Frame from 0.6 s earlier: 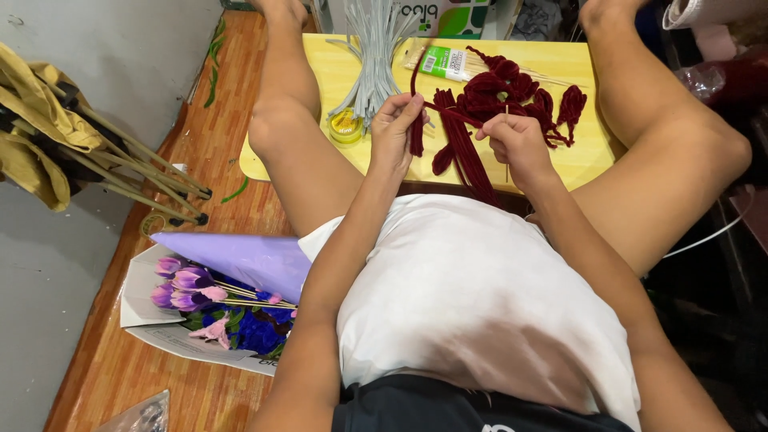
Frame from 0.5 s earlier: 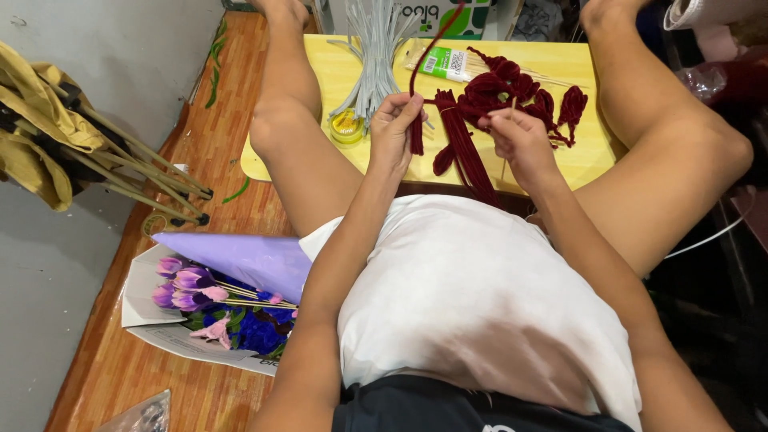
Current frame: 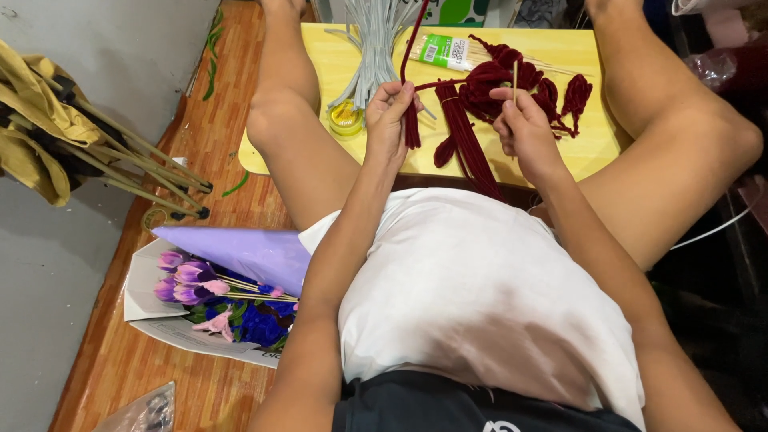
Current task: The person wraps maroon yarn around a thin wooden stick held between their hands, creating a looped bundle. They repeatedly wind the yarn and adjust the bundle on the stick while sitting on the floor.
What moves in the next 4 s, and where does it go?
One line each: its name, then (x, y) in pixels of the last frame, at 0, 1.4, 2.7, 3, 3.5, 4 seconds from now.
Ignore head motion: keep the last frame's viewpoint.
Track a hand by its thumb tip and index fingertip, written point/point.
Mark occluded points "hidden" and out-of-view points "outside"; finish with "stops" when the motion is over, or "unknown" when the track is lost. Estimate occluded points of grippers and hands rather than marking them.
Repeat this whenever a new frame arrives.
maroon pipe-cleaner yarn bundle: (410, 102) (440, 99) (447, 89) (469, 103) (457, 97) (447, 100)
thin wooden stick: (515, 96) hidden (502, 104) (513, 88) (503, 85) (487, 110)
left hand: (409, 83)/(405, 86) (446, 97)/(441, 94) (460, 85)/(456, 81) (470, 96)/(465, 94) (463, 93)/(459, 93) (446, 94)/(444, 95)
right hand: (509, 103)/(497, 93) (468, 157)/(472, 167) (511, 123)/(508, 131) (520, 99)/(514, 116) (516, 103)/(513, 111) (497, 111)/(494, 121)

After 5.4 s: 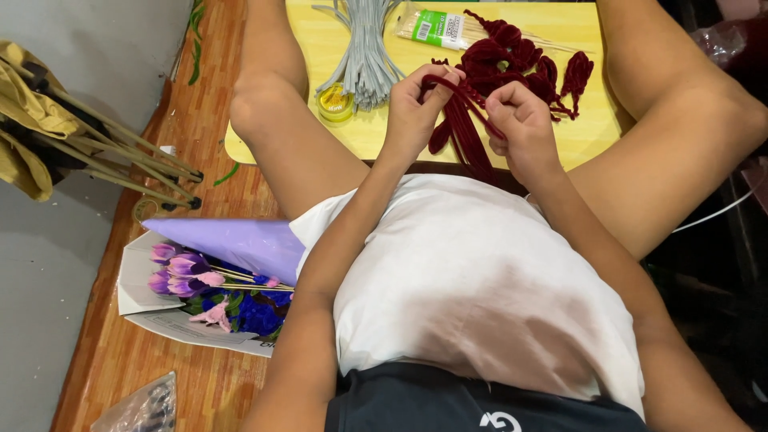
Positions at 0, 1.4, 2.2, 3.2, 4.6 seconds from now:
maroon pipe-cleaner yarn bundle: (451, 86) (454, 91) (484, 110) (483, 103) (465, 93)
left hand: (453, 77)/(459, 77) (449, 81)/(456, 81) (495, 100)/(496, 106) (471, 99)/(470, 98) (457, 91)/(441, 110)
right hand: (489, 101)/(495, 112) (492, 109)/(485, 114) (498, 104)/(490, 121) (496, 105)/(496, 120) (471, 123)/(469, 121)

